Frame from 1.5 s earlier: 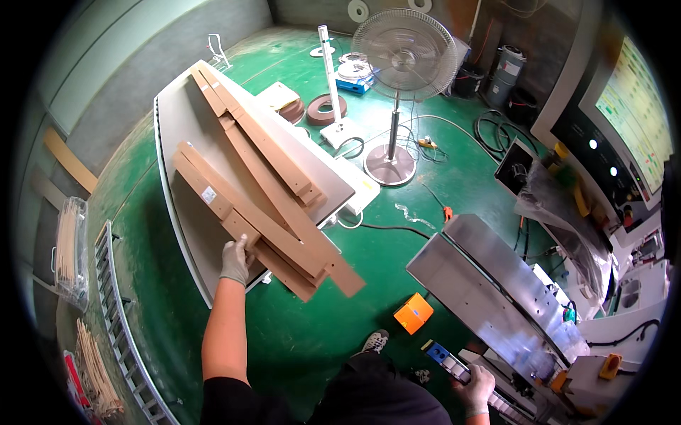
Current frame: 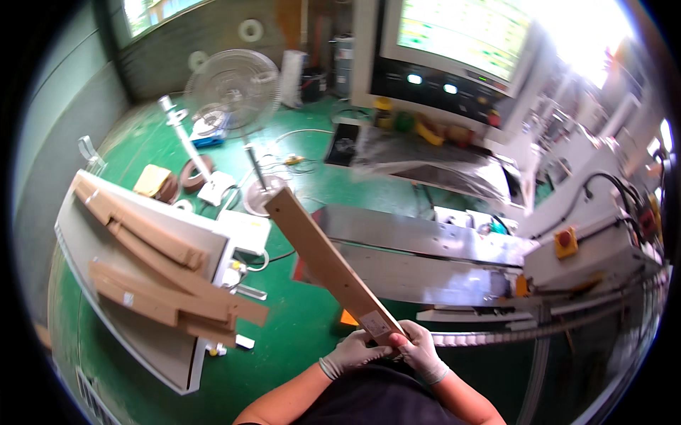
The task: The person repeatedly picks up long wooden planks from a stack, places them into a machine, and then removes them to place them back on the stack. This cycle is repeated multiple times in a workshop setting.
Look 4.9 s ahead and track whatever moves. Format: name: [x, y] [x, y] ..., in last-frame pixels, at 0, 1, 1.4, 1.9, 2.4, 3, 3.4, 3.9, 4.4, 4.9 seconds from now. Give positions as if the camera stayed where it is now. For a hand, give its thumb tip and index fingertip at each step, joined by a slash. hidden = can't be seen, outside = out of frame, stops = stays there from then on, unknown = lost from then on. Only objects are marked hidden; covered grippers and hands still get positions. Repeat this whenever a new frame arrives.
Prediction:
short wooden plank with white label: [332, 268] [468, 327] [490, 329] [522, 333] [551, 330] hidden hidden hidden hidden hidden
wooden plank with white label: [133, 299] [133, 299] [133, 299] [133, 299] [133, 299] [133, 299] [133, 299] [163, 320] [269, 347] [448, 333]
left hand: [390, 348]/[392, 337] [468, 313]/[460, 326] [493, 314]/[485, 328] [525, 309]/[519, 321] [520, 332]/[517, 332] [382, 327]/[377, 322] [172, 333]/[181, 330] [224, 338]/[232, 333] [241, 333]/[252, 324] [435, 325]/[436, 322]
right hand: [390, 339]/[389, 334] [469, 378]/[461, 385] [485, 387]/[489, 380] [524, 368]/[518, 372] [555, 361]/[546, 358] [426, 349]/[429, 327] [362, 343]/[364, 326] [349, 338]/[351, 321] [403, 348]/[398, 342] [440, 392]/[434, 397]

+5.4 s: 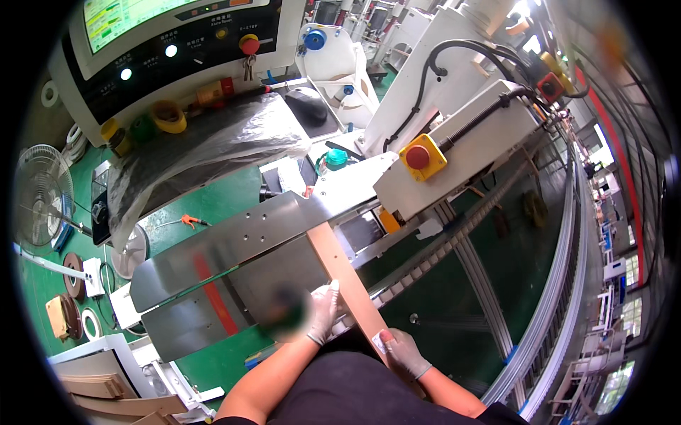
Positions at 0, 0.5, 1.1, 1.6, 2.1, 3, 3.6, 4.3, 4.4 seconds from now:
wooden plank with white label: [356, 301] [411, 255] [480, 230] [509, 228] [509, 228] [509, 228] hidden hidden hidden
left hand: [338, 282]/[344, 294] [381, 261]/[384, 268] [440, 217]/[443, 224] [368, 290]/[358, 287] [209, 410]/[209, 401] outside outside [231, 419]/[231, 398] outside/[204, 405]
right hand: [383, 333]/[384, 340] [421, 310]/[421, 314] [459, 272]/[456, 269] [393, 285]/[395, 280] [323, 325]/[329, 318] [271, 358]/[283, 347] [267, 358]/[274, 348] [279, 377]/[272, 371] [313, 349]/[307, 346]

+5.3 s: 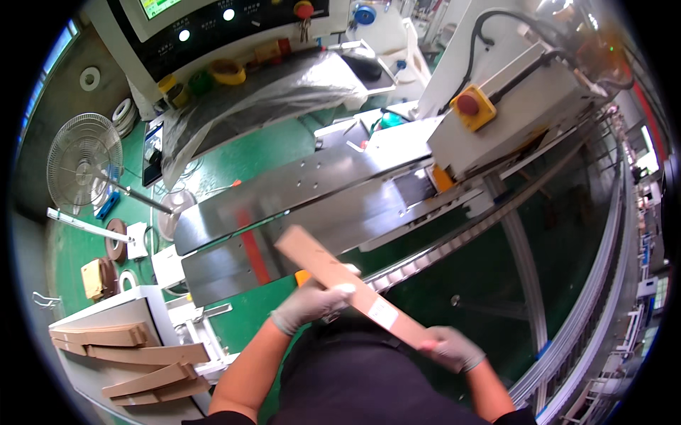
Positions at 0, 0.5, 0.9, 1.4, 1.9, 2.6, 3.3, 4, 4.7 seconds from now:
narrow wooden plank with white label: [360, 296] [415, 234] [446, 203] [515, 195] [546, 182] [573, 190] [607, 201] [607, 201] hidden
wooden plank with label and drilled holes: [134, 399] [134, 399] [134, 399] [134, 399] [134, 399] [134, 399] hidden hidden [168, 394]
left hand: [351, 288]/[355, 274] [396, 241]/[391, 251] [415, 231]/[416, 247] [467, 197]/[467, 208] [488, 195]/[484, 198] [300, 304]/[296, 300] [163, 263]/[173, 266] unknown
right hand: [425, 343]/[424, 343] [429, 297]/[428, 304] [449, 289]/[449, 295] [486, 279]/[486, 274] [523, 223]/[521, 222] [393, 289]/[389, 269] [344, 304]/[339, 291] [348, 304]/[341, 289] [274, 344]/[261, 319]

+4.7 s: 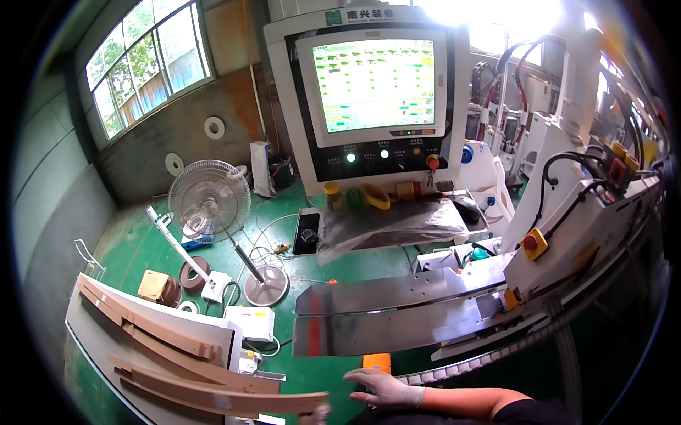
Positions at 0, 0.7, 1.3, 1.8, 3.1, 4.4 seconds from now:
wooden plank with label and drilled holes: [229, 403] [419, 361] [467, 335] [495, 326] [586, 314] hidden
long wooden plank with white label: hidden [212, 392] hidden hidden hidden [187, 402]
left hand: [311, 410]/[310, 406] [406, 354]/[412, 352] [456, 337]/[454, 351] [480, 331]/[484, 340] [496, 353]/[494, 347] [253, 419]/[264, 422]
right hand: [355, 396]/[349, 377] outside [474, 398]/[472, 408] [500, 389]/[497, 399] [524, 337]/[527, 325] [418, 388]/[413, 371]

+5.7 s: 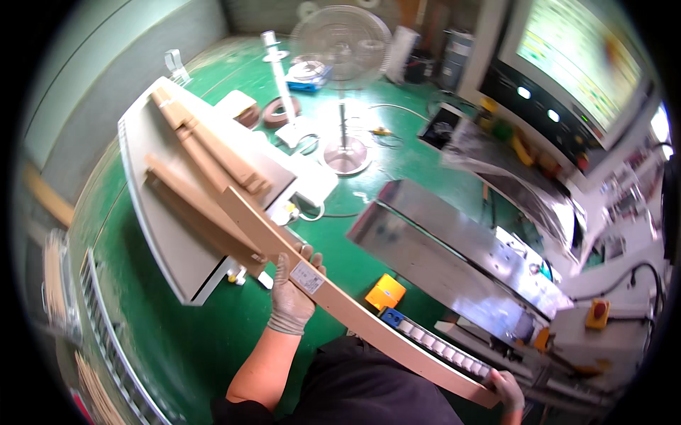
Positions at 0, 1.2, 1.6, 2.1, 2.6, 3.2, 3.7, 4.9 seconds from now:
long wooden plank with white label: [346, 308] [484, 347] [504, 355] [518, 366] [525, 362] [502, 361] [504, 361] [530, 401]
left hand: [282, 255]/[302, 248] [477, 328]/[470, 340] [495, 337]/[489, 349] [508, 344]/[499, 354] [526, 303]/[534, 327] [488, 303]/[494, 320] [488, 346]/[483, 348] [520, 374]/[519, 373]
right hand: [488, 374]/[481, 383] [420, 421]/outside outside outside [464, 415]/[453, 421] [458, 409]/[445, 416] [471, 394]/[458, 402] [497, 415]/[492, 416]

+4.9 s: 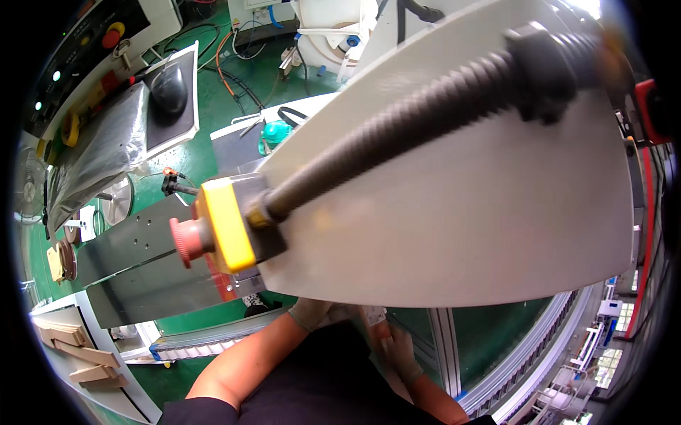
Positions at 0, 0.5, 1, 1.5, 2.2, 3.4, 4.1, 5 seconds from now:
long wooden plank with white label: [380, 329] [473, 304] hidden hidden hidden hidden hidden hidden
long narrow wooden plank with white label: hidden hidden hidden [102, 391] [103, 398] [111, 380] [215, 362] [274, 307]
left hand: [350, 283]/[352, 279] [410, 235]/[406, 242] [262, 318]/[253, 307] [139, 376]/[145, 373] [139, 380]/[144, 375] [84, 342]/[90, 328] [241, 302]/[245, 302] [273, 290]/[286, 298]
right hand: [381, 332]/[382, 330] [440, 290]/[440, 289] [311, 310]/[316, 303] [232, 327]/[246, 319] [212, 325]/[223, 320] [382, 347]/[389, 355] [287, 388]/[297, 388] [328, 371]/[334, 373]

